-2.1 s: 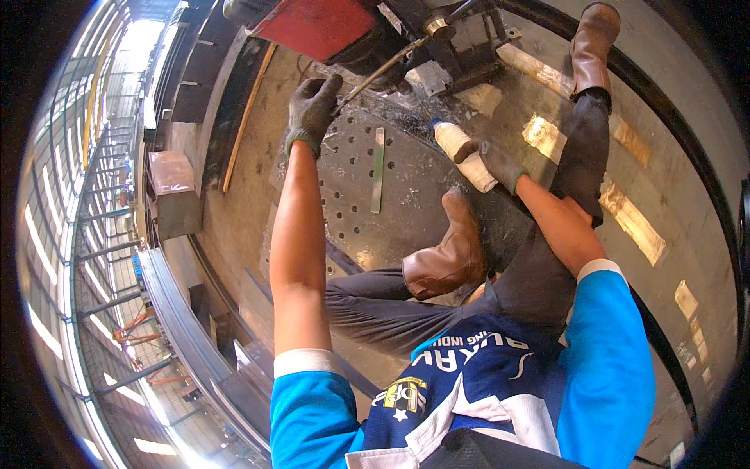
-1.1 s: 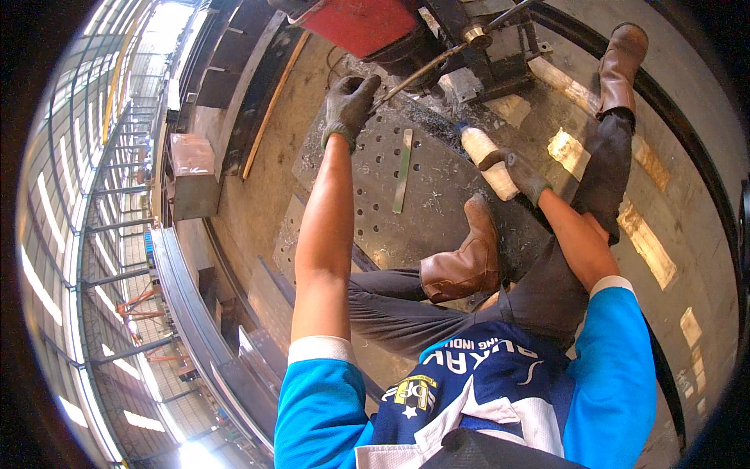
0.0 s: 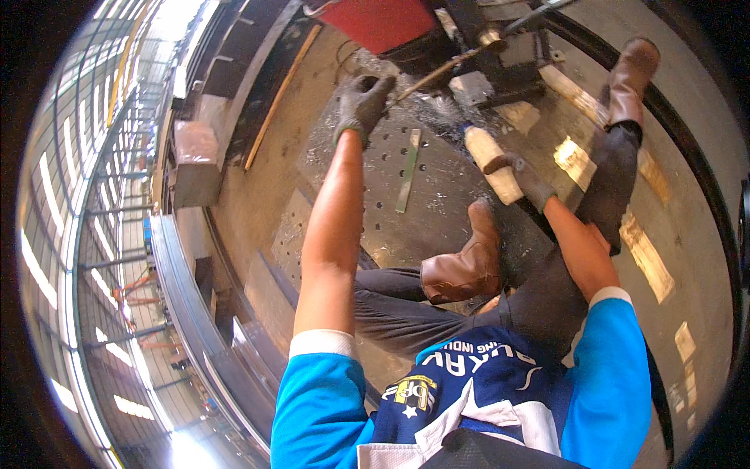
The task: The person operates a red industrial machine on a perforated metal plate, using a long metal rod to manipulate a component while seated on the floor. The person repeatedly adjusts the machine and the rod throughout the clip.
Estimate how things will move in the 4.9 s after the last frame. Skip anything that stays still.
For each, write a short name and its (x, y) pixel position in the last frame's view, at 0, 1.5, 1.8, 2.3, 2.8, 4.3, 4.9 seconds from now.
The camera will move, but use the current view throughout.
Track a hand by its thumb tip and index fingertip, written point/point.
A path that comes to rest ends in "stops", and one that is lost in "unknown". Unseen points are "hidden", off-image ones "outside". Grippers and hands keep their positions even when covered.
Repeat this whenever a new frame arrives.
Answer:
white plastic bottle with blue cap: (491, 162) (478, 156) (477, 156) (482, 134) (479, 140) (498, 159) (500, 152)
metal feed lever rod of the red drill: (489, 41) (473, 37) (460, 37) (448, 32) (451, 33) (498, 38) (499, 38)
left hand: (392, 80)/(388, 88) (383, 81)/(383, 91) (380, 82)/(377, 92) (374, 78)/(368, 90) (377, 79)/(372, 89) (406, 79)/(400, 88) (411, 81)/(403, 87)
right hand: (509, 160)/(494, 171) (493, 159)/(485, 161) (493, 157)/(484, 158) (499, 143)/(485, 146) (491, 148)/(476, 154) (509, 159)/(506, 162) (515, 155)/(507, 161)

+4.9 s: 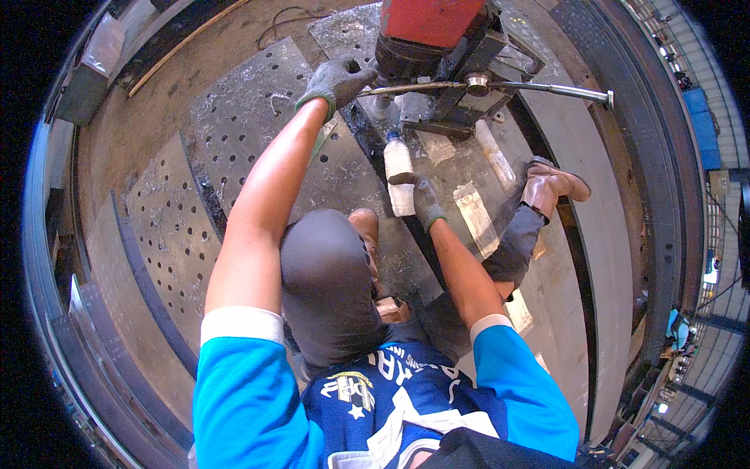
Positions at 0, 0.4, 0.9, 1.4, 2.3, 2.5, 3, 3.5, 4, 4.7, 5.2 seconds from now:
left hand: (375, 74)/(357, 75) (374, 75)/(356, 76) (378, 71)/(355, 78) (375, 77)/(358, 78) (374, 81)/(358, 81) (374, 82)/(357, 81) (375, 79)/(357, 83) stops
right hand: (414, 178)/(400, 181) (409, 175)/(400, 179) (412, 175)/(399, 182) (412, 176)/(398, 181) (410, 176)/(395, 180) (413, 177)/(401, 181) (409, 179)/(398, 184) (399, 179)/(388, 179) (398, 178)/(389, 180) (402, 174)/(395, 174) (408, 176)/(393, 180)

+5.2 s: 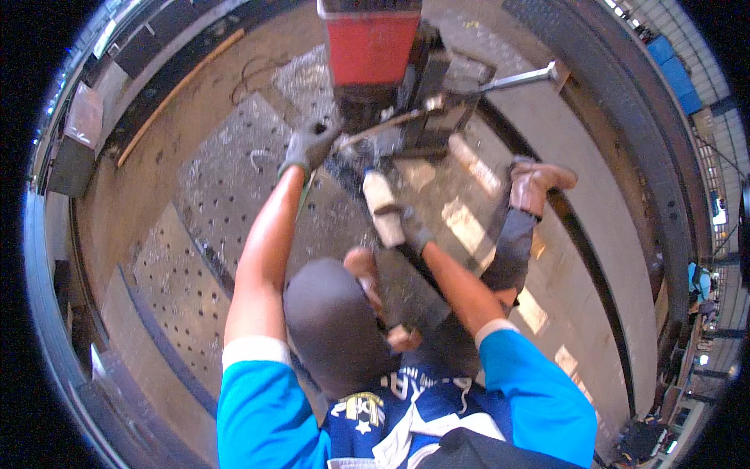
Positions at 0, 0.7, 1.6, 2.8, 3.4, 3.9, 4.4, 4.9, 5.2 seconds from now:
white plastic bottle with blue cap: (382, 206) (382, 206) (385, 206) (391, 210) (394, 212) (403, 216) (401, 211) (386, 207) (385, 206)
metal feed lever rod of the red drill: (434, 104) (429, 109) (420, 117) (396, 127) stops
flat green metal strip: (306, 189) (306, 189) (306, 189) (302, 195) (295, 197) (312, 174) (300, 190) (287, 209) (301, 214)
left hand: (341, 126)/(325, 133) (342, 127)/(330, 137) (343, 129)/(331, 133) (298, 219)/(287, 204) (295, 218)/(284, 213) (310, 191)/(303, 191) (379, 243)/(378, 240) (289, 233)/(284, 229) (305, 236)/(295, 229)
right hand: (396, 206)/(382, 213) (393, 205)/(385, 208) (395, 202)/(384, 208) (410, 204)/(393, 217) (421, 211)/(394, 224) (437, 213)/(402, 225) (432, 211)/(398, 223) (398, 205)/(383, 210) (400, 203)/(390, 206)

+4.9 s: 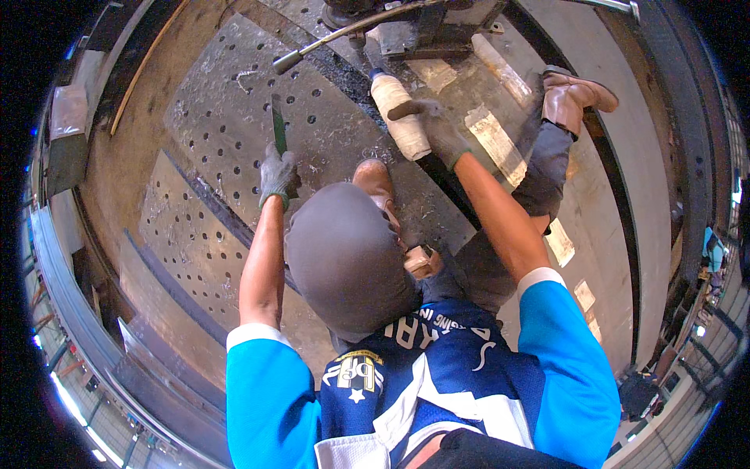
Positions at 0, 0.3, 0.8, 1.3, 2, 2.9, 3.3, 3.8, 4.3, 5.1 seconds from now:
white plastic bottle with blue cap: (398, 114) (397, 112) (397, 113) (395, 106) (392, 110) (388, 112) (386, 115) (384, 116) (375, 111) (380, 118)
metal feed lever rod of the red drill: (422, 4) (422, 4) outside outside outside outside stops
flat green metal strip: (279, 129) (298, 131) (317, 157) stops
left hand: (287, 153)/(282, 149) (308, 153)/(296, 147) (289, 17)/(269, 8) (310, 27)/(303, 33) (313, 28)/(306, 37) (319, 29)/(311, 40) (317, 27)/(311, 42) (315, 32)/(306, 39) (315, 35)/(308, 42) (323, 32)/(317, 41)
right hand: (412, 111)/(395, 117) (415, 108)/(403, 112) (413, 107)/(399, 110) (405, 106)/(390, 110) (397, 108)/(385, 111) (400, 107)/(385, 111) (396, 109)/(384, 114) (392, 113)/(378, 116) (386, 111)/(377, 109) (399, 107)/(385, 112)

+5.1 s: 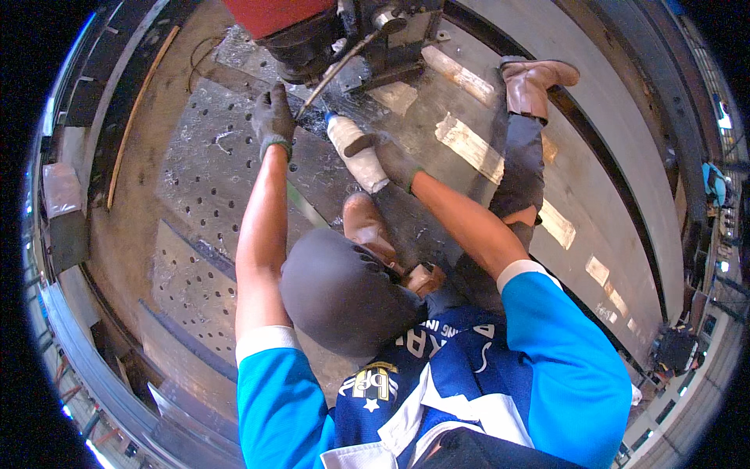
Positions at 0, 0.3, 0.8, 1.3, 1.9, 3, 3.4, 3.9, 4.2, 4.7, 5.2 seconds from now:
metal feed lever rod of the red drill: (386, 21) (390, 25) (388, 27) (356, 28) stops
left hand: (283, 84)/(280, 92) (280, 85)/(281, 96) (284, 88)/(278, 94) (274, 92)/(265, 87) (270, 86)/(271, 88) (278, 89)/(270, 88) (280, 91)/(271, 91) (279, 88)/(274, 92) (281, 90)/(276, 88) (280, 87)/(279, 93) (281, 89)/(279, 95)

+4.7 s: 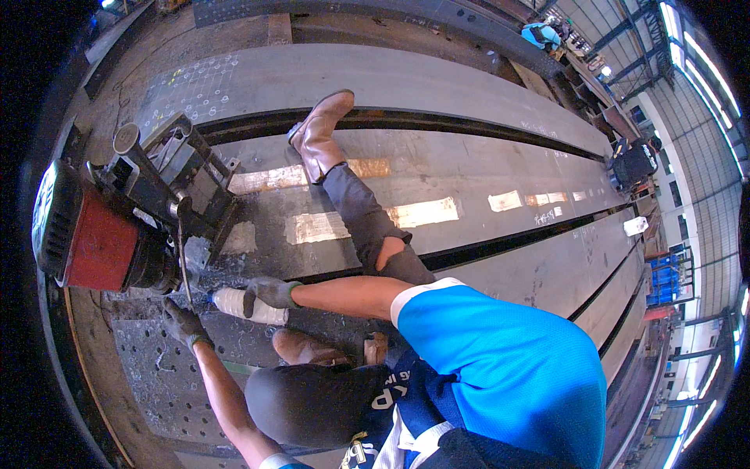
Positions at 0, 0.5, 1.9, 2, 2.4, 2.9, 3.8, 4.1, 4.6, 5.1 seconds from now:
white plastic bottle with blue cap: hidden hidden (246, 300) (247, 299) (253, 288) (253, 287) (260, 284) (260, 275) stops
metal feed lever rod of the red drill: (178, 206) (179, 208) (179, 205) (181, 203) (189, 196) (186, 196) (200, 185) (199, 180) stops
left hand: (165, 297)/(168, 299) (167, 298)/(170, 301) (178, 299)/(174, 299) (178, 301)/(172, 301) (204, 306)/(200, 308) (209, 307)/(200, 315) (216, 305)/(208, 310) (212, 298)/(205, 302) stops

